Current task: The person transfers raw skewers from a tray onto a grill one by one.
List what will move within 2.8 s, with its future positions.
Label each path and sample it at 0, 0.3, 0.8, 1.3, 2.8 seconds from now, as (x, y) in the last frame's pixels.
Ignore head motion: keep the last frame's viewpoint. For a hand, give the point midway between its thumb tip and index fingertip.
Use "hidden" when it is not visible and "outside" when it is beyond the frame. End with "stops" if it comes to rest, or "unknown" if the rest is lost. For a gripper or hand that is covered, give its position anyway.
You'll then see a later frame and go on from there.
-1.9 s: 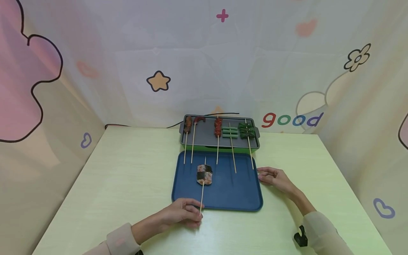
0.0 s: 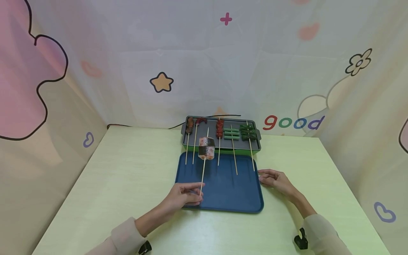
seaweed-wrapped pink meat skewer: (206, 149) (205, 137) (207, 133) (207, 137) (207, 134)
left hand: (205, 185) (206, 173) (207, 162) (208, 159) (201, 167)

